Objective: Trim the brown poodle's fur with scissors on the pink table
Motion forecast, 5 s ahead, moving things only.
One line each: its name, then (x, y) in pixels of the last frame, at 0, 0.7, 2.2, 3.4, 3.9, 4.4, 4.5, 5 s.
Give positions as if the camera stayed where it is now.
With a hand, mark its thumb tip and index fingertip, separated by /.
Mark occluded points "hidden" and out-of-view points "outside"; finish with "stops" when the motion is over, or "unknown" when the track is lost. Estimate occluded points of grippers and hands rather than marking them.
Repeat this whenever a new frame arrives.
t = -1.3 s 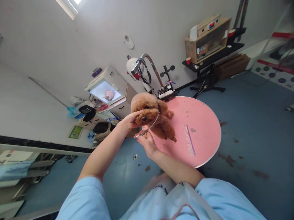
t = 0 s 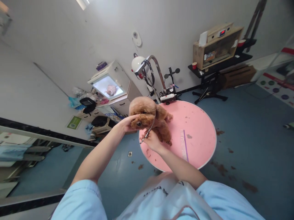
metal grooming scissors: (151, 128) (155, 125) (158, 116) stops
right hand: (141, 139)/(145, 135) (151, 133)/(152, 129) (165, 122)/(163, 121) (162, 121)/(161, 119) (161, 124)/(159, 121) (160, 126)/(157, 123) (158, 126)/(157, 124) (156, 128)/(154, 124)

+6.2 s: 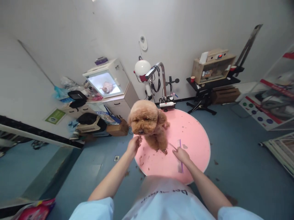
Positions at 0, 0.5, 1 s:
metal grooming scissors: (175, 149) (176, 141) (182, 131)
purple grooming comb: (180, 156) (176, 142) (176, 125)
left hand: (140, 134)/(141, 137) (146, 132)/(147, 136) (148, 134)/(149, 138)
right hand: (173, 151)/(174, 152) (173, 145)/(173, 146) (173, 132)/(172, 132)

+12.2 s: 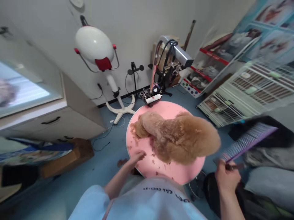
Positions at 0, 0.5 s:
metal grooming scissors: (232, 167) (151, 162)
purple grooming comb: (247, 143) (158, 151)
left hand: (146, 154)/(146, 155) (117, 135)/(119, 135)
right hand: (217, 159)/(214, 161) (157, 161)/(154, 154)

